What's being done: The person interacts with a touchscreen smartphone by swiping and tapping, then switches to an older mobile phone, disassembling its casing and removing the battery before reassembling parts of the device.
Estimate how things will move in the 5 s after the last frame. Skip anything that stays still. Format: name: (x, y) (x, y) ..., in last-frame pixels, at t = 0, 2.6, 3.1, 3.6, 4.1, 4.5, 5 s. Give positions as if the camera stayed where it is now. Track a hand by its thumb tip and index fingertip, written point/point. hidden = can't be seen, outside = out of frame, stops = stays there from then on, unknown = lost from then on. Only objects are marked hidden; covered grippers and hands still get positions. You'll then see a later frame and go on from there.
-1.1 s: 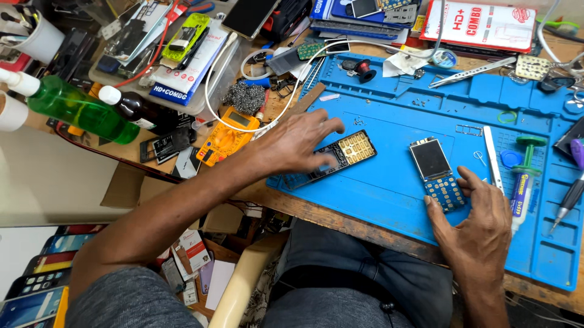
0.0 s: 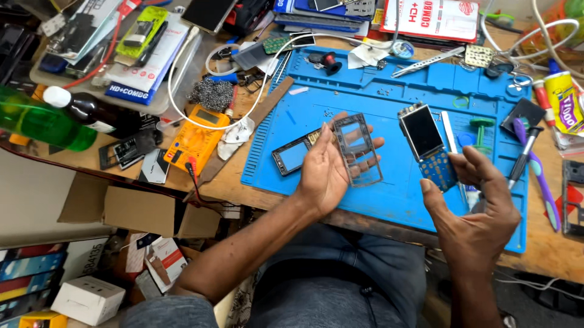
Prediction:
phone circuit board with screen and blue keypad: (428, 148) (438, 158) (403, 164) (349, 152) (357, 158) (358, 161) (362, 160)
gray phone faceplate frame: (357, 150) (289, 130) stops
black phone inner housing frame: hidden (160, 152) (333, 145) (341, 157) (349, 162) (350, 165) (353, 165)
left hand: (324, 126)/(349, 119) (114, 153)/(133, 111) (298, 125)/(322, 104) (314, 136)/(333, 109) (326, 138)/(346, 114) (326, 135)/(350, 115) (318, 141)/(346, 111)
right hand: (427, 182)/(472, 150) (415, 180)/(442, 157) (402, 197)/(442, 167) (348, 186)/(373, 153) (373, 184)/(380, 163) (377, 185)/(377, 168) (362, 192)/(385, 161)

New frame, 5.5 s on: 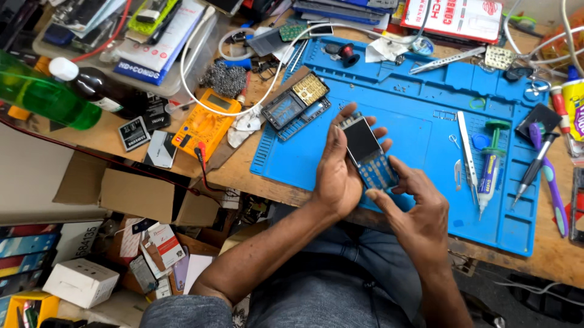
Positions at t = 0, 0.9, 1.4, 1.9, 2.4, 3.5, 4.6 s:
phone circuit board with screen and blue keypad: (369, 153) (367, 140) (406, 131) (363, 141) (368, 146) (384, 152) outside
black phone inner housing frame: (360, 157) (359, 147) (357, 142) (356, 146) (361, 151) (361, 155) (495, 67)
left hand: (335, 128)/(354, 104) (326, 127)/(354, 104) (317, 123)/(344, 99) (320, 129)/(341, 100) (335, 134)/(352, 104) (358, 144)/(365, 105) (533, 55)/(533, 47)
right hand: (365, 193)/(393, 154) (376, 180)/(400, 151) (407, 175)/(434, 150) (370, 179)/(397, 150) (369, 180)/(392, 146) (388, 192)/(410, 161) outside

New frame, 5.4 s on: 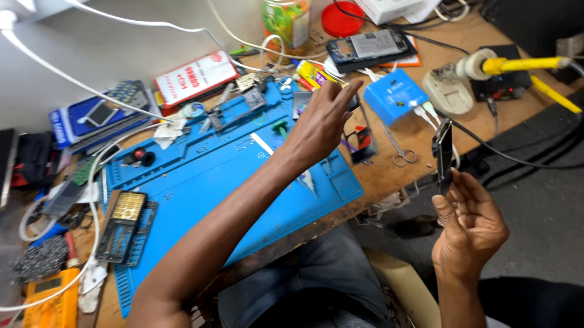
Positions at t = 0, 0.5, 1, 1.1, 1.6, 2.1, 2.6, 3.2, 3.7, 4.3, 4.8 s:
phone circuit board with screen and blue keypad: (443, 157) (254, 181) (226, 211) (227, 210) (220, 208) (222, 186) (172, 197) (185, 177) (195, 180) (200, 181) (204, 181)
black phone inner housing frame: (358, 135) (238, 203) (235, 213) (236, 213) (230, 211) (232, 177) (180, 196) (193, 175) (204, 177) (208, 177) (213, 175)
black phone battery with QR label: (300, 102) (300, 102) (300, 102) (300, 102) (300, 102) (300, 102) (300, 102) (286, 76) (233, 144) (231, 153) (224, 153)
left hand: (347, 119)/(355, 86) (206, 217)/(196, 201) (207, 231)/(188, 184) (207, 230)/(187, 184) (201, 220)/(190, 186) (195, 194)/(181, 187) (153, 190)/(168, 180) (160, 167)/(182, 153) (171, 168)/(188, 155) (178, 167)/(195, 155) (183, 168)/(200, 152)
right hand: (437, 195)/(463, 175) (276, 208)/(283, 176) (252, 226)/(249, 193) (254, 225)/(251, 191) (244, 227)/(238, 194) (242, 204)/(242, 186) (291, 130)/(289, 124) (282, 74)/(285, 73) (226, 135)/(215, 131) (221, 147)/(211, 139) (219, 155)/(211, 142)

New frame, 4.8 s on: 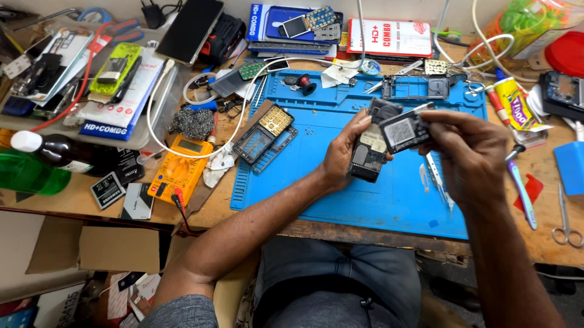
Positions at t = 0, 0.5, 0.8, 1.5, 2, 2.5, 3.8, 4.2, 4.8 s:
phone circuit board with screen and blue keypad: (372, 142) (376, 141) (375, 141) (371, 137) (390, 127) (388, 129) (427, 225) outside (521, 138)
black phone inner housing frame: (374, 141) (378, 143) (378, 144) (371, 138) (389, 129) (388, 129) (431, 225) outside (528, 139)
black phone battery with QR label: (408, 128) (393, 152) (376, 155) (370, 145) hidden hidden hidden hidden hidden
white charging cable: outside outside outside outside outside outside (573, 265) outside (440, 237)
left hand: (365, 121)/(385, 114) (367, 122)/(394, 112) (365, 122)/(392, 111) (355, 113)/(381, 117) (386, 134)/(381, 106) (385, 147)/(386, 127) (430, 254)/(446, 224) outside (513, 168)/(524, 145)
right hand: (428, 130)/(426, 114) (410, 153)/(406, 126) (389, 149)/(386, 128) (362, 163)/(378, 127) (395, 144)/(395, 125) (397, 147)/(398, 129) (482, 282)/(474, 287) (537, 327)/(535, 296) outside

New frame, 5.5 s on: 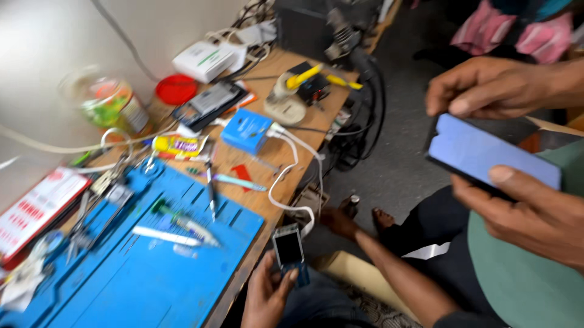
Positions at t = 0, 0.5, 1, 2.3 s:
phone circuit board with screen and blue keypad: (291, 256) (336, 261) (162, 215) (146, 279)
black phone inner housing frame: (291, 256) (336, 261) (167, 205) (146, 279)
white charging cable: (278, 196) (367, 163) (263, 241) (184, 288)
left hand: (296, 275)/(286, 249) (340, 281)/(340, 252) (192, 235)/(181, 209) (149, 283)/(155, 269)
right hand: (315, 214)/(313, 213) (346, 197)/(331, 200) (362, 248)/(356, 248) (188, 285)/(175, 273)

